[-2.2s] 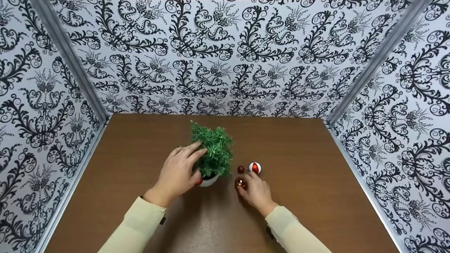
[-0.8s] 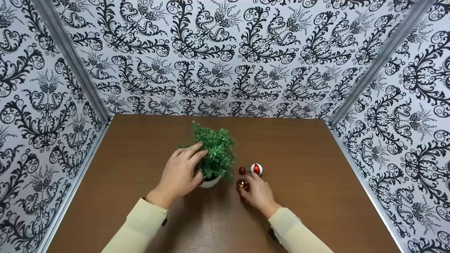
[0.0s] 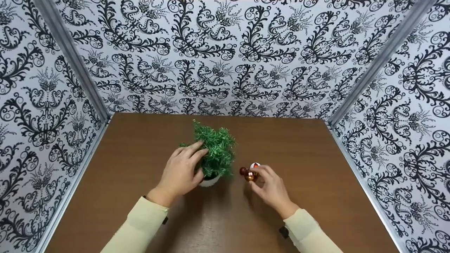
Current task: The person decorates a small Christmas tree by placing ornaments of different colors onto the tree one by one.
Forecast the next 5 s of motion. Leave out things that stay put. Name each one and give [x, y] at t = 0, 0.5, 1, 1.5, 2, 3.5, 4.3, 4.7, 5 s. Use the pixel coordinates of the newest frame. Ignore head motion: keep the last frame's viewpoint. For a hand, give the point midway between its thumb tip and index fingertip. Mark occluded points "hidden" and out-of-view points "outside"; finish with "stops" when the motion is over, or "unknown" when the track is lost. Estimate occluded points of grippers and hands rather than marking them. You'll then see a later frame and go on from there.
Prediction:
shiny copper ball ornament: [250, 176] [250, 172] [243, 171] [236, 173] [231, 178] [220, 186] [213, 183] stops
left hand: [205, 160] [205, 160] [205, 160] [209, 161] [219, 172] [212, 171] [211, 172] [211, 173] [208, 174]
right hand: [251, 178] [253, 175] [246, 176] [239, 178] [232, 182] [226, 188] [216, 175] stops

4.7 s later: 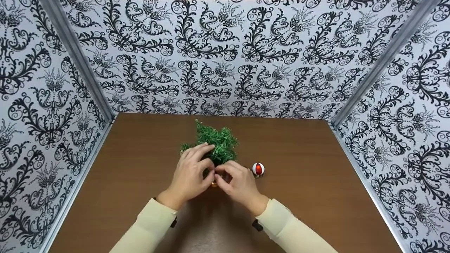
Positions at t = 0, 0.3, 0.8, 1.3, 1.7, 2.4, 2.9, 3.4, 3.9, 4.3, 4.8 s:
left hand: [213, 172] [210, 174] [206, 179] [207, 173] [207, 170] [207, 170] [207, 170] [214, 162] [215, 164] stops
right hand: [217, 175] [218, 175] [219, 180] [220, 176] [219, 172] [218, 173] [218, 175] [236, 170] [260, 171] stops

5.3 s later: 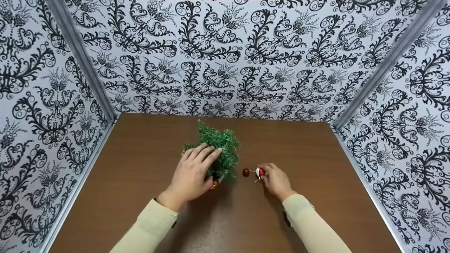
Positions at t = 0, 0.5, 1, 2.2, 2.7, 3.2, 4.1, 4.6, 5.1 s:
shiny copper ball ornament: [214, 185] [207, 185] [202, 184] hidden hidden hidden hidden hidden hidden
left hand: [217, 164] [209, 163] [206, 164] [217, 167] [215, 167] stops

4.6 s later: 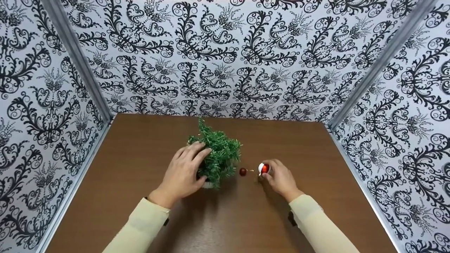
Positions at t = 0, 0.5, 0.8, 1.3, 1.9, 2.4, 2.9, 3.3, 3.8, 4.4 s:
red and white ball ornament: [264, 169] [259, 168] [249, 169] [239, 170] [231, 171] [228, 172] [228, 173] [229, 175] [224, 185] [211, 192]
left hand: [209, 165] [209, 165] [209, 164] [209, 164] [215, 169] [219, 180] [217, 181] [214, 180] stops
right hand: [264, 170] [260, 172] [250, 173] [239, 173] [231, 174] [229, 176] [229, 177] [230, 179] [225, 187] [217, 184]

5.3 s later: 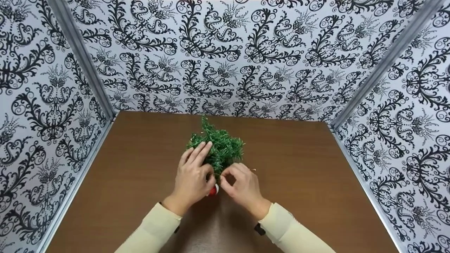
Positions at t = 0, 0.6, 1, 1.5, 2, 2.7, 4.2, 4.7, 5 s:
left hand: [212, 175] [212, 173] [211, 174] [212, 173] [219, 165] stops
right hand: [224, 179] [224, 174] [223, 176] [224, 177] [235, 175] [251, 174] [248, 172] stops

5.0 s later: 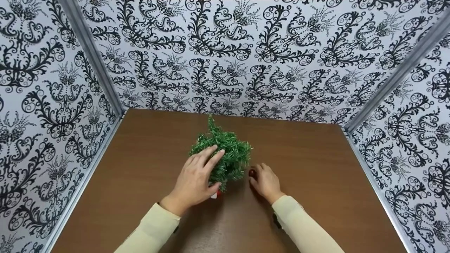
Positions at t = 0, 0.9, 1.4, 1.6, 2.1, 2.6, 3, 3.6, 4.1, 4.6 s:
red and white ball ornament: [215, 194] [215, 194] [211, 194] hidden hidden hidden [199, 192] hidden hidden hidden
left hand: [223, 169] [224, 168] [219, 166] [216, 166] [207, 164] [213, 160] [208, 159] [203, 157] stops

